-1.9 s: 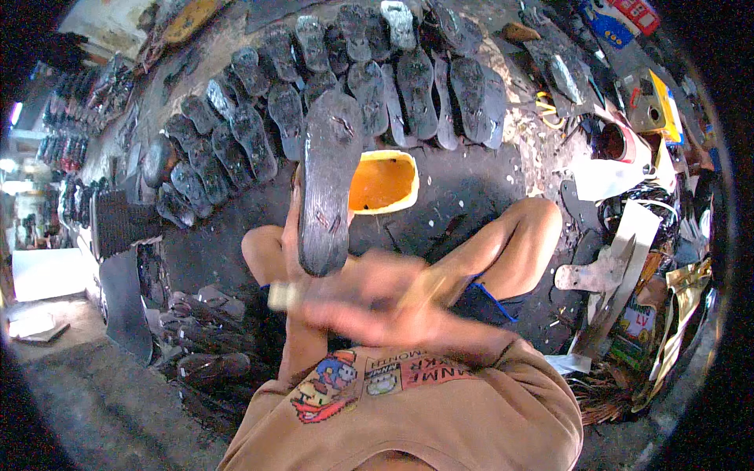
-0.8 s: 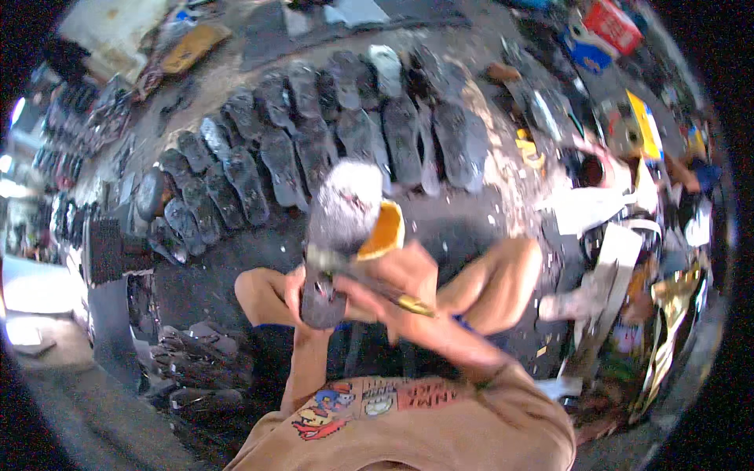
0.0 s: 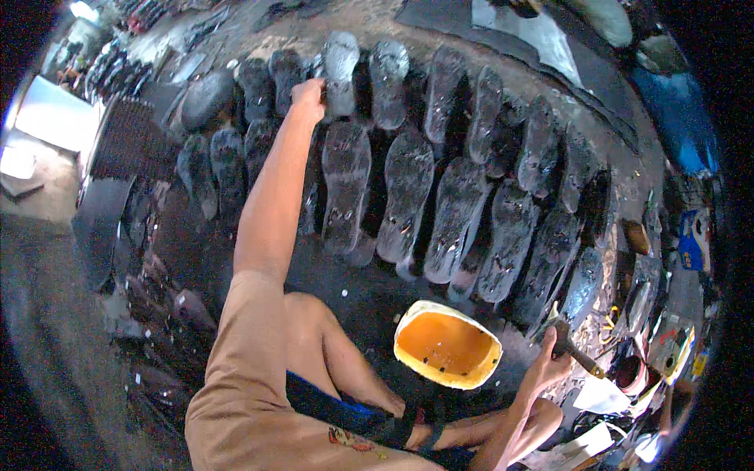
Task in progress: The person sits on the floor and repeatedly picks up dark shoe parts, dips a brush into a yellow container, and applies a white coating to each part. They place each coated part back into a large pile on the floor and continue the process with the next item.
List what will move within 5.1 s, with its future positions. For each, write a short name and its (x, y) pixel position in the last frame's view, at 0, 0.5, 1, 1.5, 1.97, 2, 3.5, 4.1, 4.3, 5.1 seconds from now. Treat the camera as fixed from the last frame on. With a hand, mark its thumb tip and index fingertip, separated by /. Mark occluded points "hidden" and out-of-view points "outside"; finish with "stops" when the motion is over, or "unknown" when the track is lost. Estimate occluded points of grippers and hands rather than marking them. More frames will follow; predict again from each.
wooden-handled glue brush: (570, 347) (561, 365) (514, 366) (535, 389) (419, 432) (400, 451) (456, 448) (607, 352) (547, 343) (560, 347)
dark sandal: (341, 73) (369, 86) (416, 112) stops
dark sandal: hidden hidden hidden (316, 391) (376, 416) (380, 411) (435, 377) (359, 292) (245, 52) hidden
left hand: (324, 83)/(327, 82) (165, 362)/(156, 362) (161, 362)/(158, 354) (300, 391)/(307, 369) (322, 393)/(369, 394) (319, 389)/(364, 390) (381, 373)/(420, 364) (312, 309)/(328, 274) (228, 64)/(235, 56) (158, 319)/(153, 320)
right hand: (555, 333)/(558, 334) (566, 373)/(576, 364) (517, 363)/(524, 356) (539, 387)/(542, 373) (401, 426)/(417, 427) (398, 437)/(414, 435) (429, 453)/(450, 439) (585, 335)/(591, 328) (527, 334)/(534, 330) (575, 357)/(576, 348)

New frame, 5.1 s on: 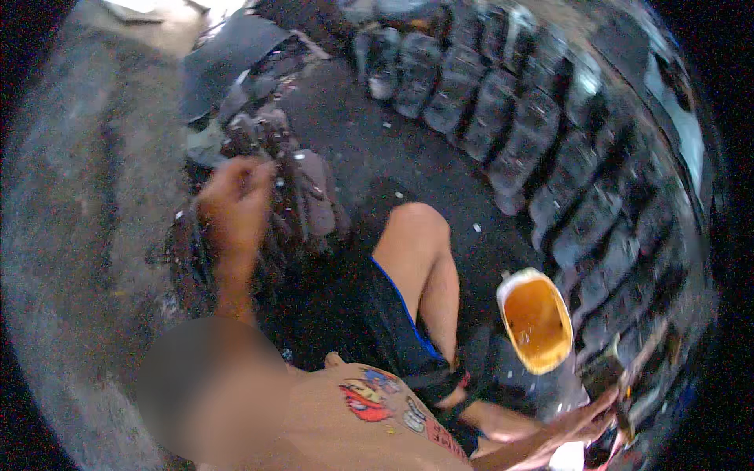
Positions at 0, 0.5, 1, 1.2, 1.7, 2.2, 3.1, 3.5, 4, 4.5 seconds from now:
wooden-handled glue brush: (607, 379) (549, 340) (546, 389) (585, 397) (565, 389) (635, 410) (560, 408) (445, 426) (595, 379) (616, 381)
dark sandal: hidden hidden (409, 274) (416, 276) (485, 344) (489, 353) (554, 336) (554, 305) outside outside
left hand: (279, 169)/(270, 168) (241, 235)/(237, 242) (372, 300)/(383, 290) (394, 302)/(410, 279) (445, 334)/(474, 345) (446, 334)/(476, 344) (504, 320)/(539, 323) (505, 333)/(528, 324) outside (422, 35)/(419, 27)
right hand: (615, 392)/(613, 388) (557, 348)/(564, 346) (556, 389)/(556, 382) (600, 405)/(601, 392) (543, 382)/(564, 384) (607, 395)/(617, 390) (522, 400)/(535, 395) (490, 414)/(505, 410) (585, 360)/(589, 362) (610, 365)/(615, 368)

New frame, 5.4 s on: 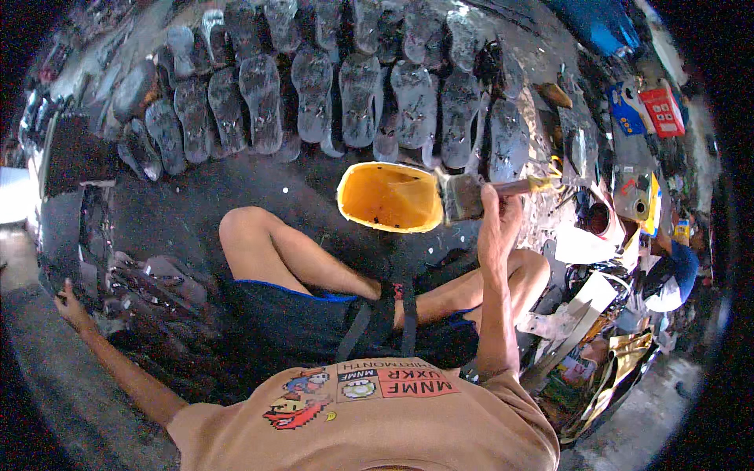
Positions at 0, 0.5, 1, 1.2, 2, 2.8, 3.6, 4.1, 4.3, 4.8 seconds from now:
wooden-handled glue brush: (485, 193) (510, 207) (390, 273) (505, 158) (362, 382) (370, 352) (541, 237) (524, 205) (519, 167) (423, 184)
dark sandal: hidden (276, 258) (366, 252) (381, 259) (388, 200) (377, 170) (86, 124) (96, 182) (106, 189) (130, 154)
left hand: (63, 283)/(62, 290) (269, 284)/(266, 260) (288, 268)/(335, 255) (289, 274)/(344, 264) (331, 216)/(357, 197) (354, 202)/(355, 161) (104, 141)/(104, 131) (124, 215)/(121, 208) (138, 204)/(132, 201) (126, 288)/(120, 297)
right hand: (487, 189)/(486, 187) (519, 204)/(513, 194) (382, 250)/(401, 228) (458, 163)/(471, 153) (375, 328)/(381, 308) (375, 336)/(390, 319) (517, 225)/(526, 229) (498, 192)/(504, 197) (494, 176)/(511, 166) (415, 190)/(424, 181)

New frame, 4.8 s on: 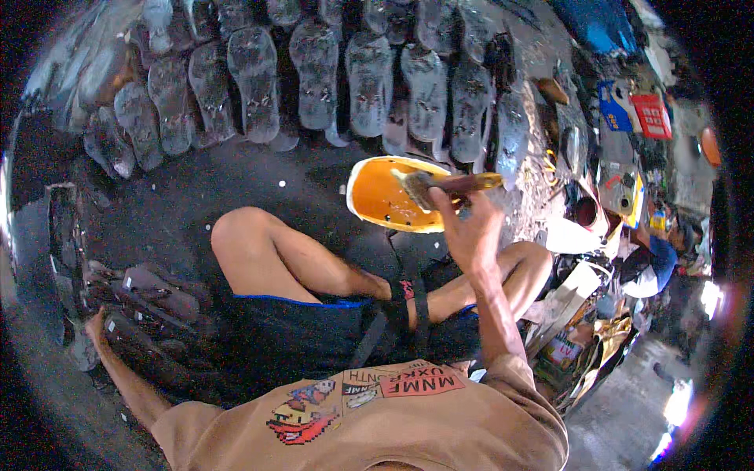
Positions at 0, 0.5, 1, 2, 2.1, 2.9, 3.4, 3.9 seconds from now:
wooden-handled glue brush: (445, 186) (482, 218) (530, 193) (515, 247) (424, 368) (442, 333) (584, 242) (560, 215)
dark sandal: hidden (107, 277) (360, 246) (399, 232) (406, 210) (423, 196) (553, 125) hidden
left hand: (104, 298)/(100, 308) (146, 315)/(131, 304) (310, 280)/(340, 260) (340, 256)/(370, 236) (359, 238)/(377, 214) (371, 215)/(399, 198) (503, 124)/(493, 91) (472, 147)/(471, 136)
right hand: (437, 192)/(446, 183) (479, 212)/(481, 206) (537, 189)/(524, 175) (487, 271)/(494, 245) (428, 352)/(431, 330) (432, 308)/(451, 288) (584, 219)/(581, 218) (561, 212)/(559, 208)

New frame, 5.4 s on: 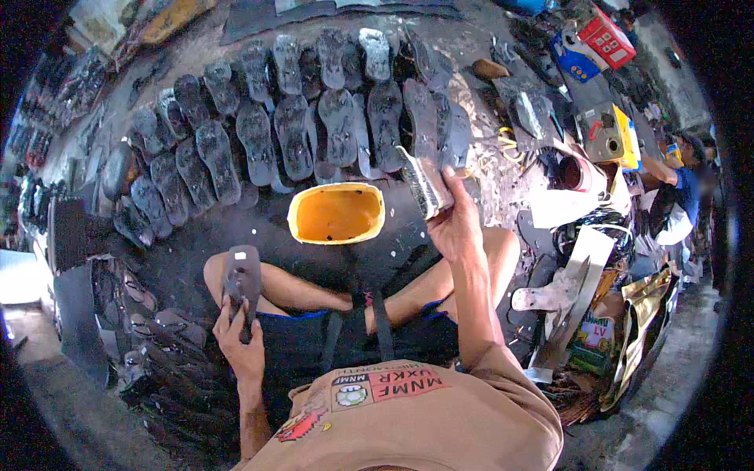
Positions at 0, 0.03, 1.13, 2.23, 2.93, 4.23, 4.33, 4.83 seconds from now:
wooden-handled glue brush: (431, 185) (426, 184) (347, 247) (374, 224) (502, 174) (400, 239) (421, 221) (424, 183)
dark sandal: (242, 290) (238, 286) (313, 229) (335, 197) (384, 109) (376, 119) stops
dark sandal: hidden hidden hidden hidden hidden (236, 282) (238, 278) (241, 249)
left hand: (255, 322)/(246, 301) (254, 317)/(247, 295) (283, 262)/(299, 240) (295, 227)/(317, 204) (359, 123)/(344, 110) (256, 324)/(244, 302) (256, 315)/(246, 297) (255, 294)/(247, 268)
right hand: (449, 172)/(438, 171) (445, 170)/(435, 169) (324, 267)/(330, 249) (347, 240)/(352, 232) (469, 158)/(473, 160) (408, 222)/(412, 220) (428, 209)/(427, 210) (434, 174)/(425, 165)

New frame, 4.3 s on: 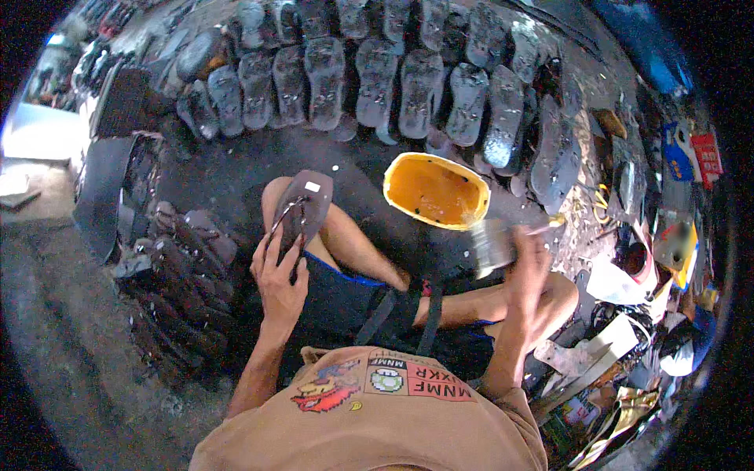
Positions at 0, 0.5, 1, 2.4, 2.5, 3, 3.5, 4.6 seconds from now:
wooden-handled glue brush: (507, 240) (531, 207) (420, 265) (544, 203) (411, 295) (570, 208) (582, 212) (515, 224)
dark sandal: (298, 218) (321, 195) (403, 215) (452, 197) (446, 184) (456, 67) hidden (445, 85)
left hand: (302, 264)/(299, 241) (320, 247)/(323, 217) (335, 227)/(381, 224) (389, 196)/(419, 186) (390, 194)/(416, 187) (412, 79)/(414, 66) (341, 108)/(345, 101) (131, 224)/(132, 225)
right hand: (520, 233)/(515, 231) (545, 205)/(537, 191) (419, 237)/(435, 220) (489, 214)/(494, 211) (421, 282)/(434, 269) (557, 192)/(563, 199) (575, 218)/(579, 211) (510, 220)/(514, 221)

